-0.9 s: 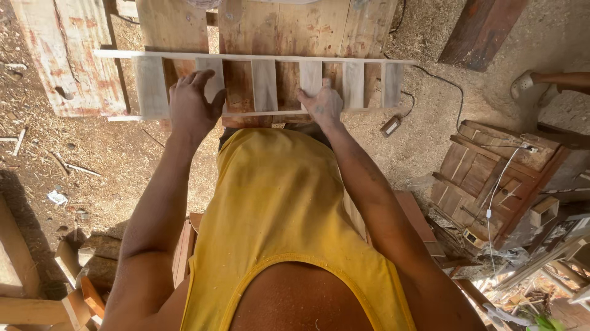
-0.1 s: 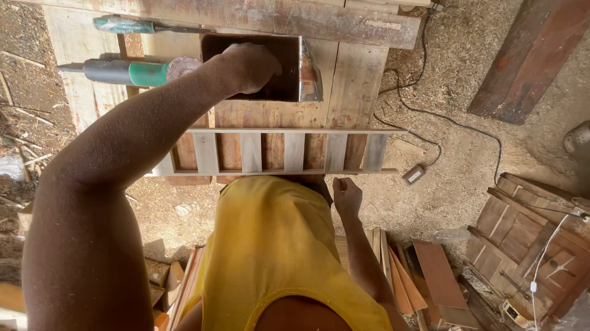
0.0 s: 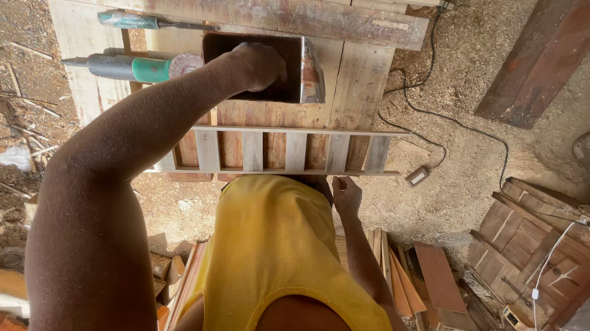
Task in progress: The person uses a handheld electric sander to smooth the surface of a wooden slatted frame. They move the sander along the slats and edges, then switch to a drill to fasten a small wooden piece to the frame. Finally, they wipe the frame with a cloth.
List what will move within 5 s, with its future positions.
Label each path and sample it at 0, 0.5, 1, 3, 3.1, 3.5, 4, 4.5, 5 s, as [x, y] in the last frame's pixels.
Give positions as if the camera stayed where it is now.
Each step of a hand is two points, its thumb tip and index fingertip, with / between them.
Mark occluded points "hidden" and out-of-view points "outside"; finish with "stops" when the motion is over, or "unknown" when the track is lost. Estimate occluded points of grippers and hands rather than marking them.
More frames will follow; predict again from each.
wooden slatted frame: [274, 151] [274, 151] [274, 151] [236, 126] [243, 125] [223, 124] [227, 128] [249, 134] [257, 129]
wide wooden-handled paintbrush: hidden [246, 68] [204, 34] hidden hidden [87, 177] [88, 195] [140, 145] [140, 138]
left hand: [269, 79]/[282, 81] [255, 70]/[254, 72] [179, 24]/[185, 25] unknown
right hand: [334, 178]/[337, 180] [325, 154]/[330, 150] [290, 75]/[315, 41] [286, 113]/[300, 100] [270, 137]/[280, 126] [255, 153]/[257, 146] [262, 115]/[263, 101] [274, 150]/[285, 130] [284, 155]/[298, 139]

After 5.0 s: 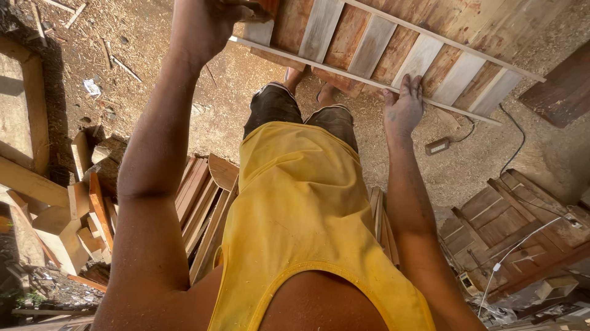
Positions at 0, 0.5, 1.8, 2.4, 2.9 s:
wooden slatted frame: [373, 48] [374, 50] [378, 51] [379, 53] [381, 60]
wide wooden-handled paintbrush: [258, 9] hidden [270, 27] [325, 39] [336, 33]
right hand: [385, 92]/[408, 77] [386, 92]/[408, 77] [389, 93]/[410, 79] [384, 94]/[407, 80] [386, 97]/[419, 84]

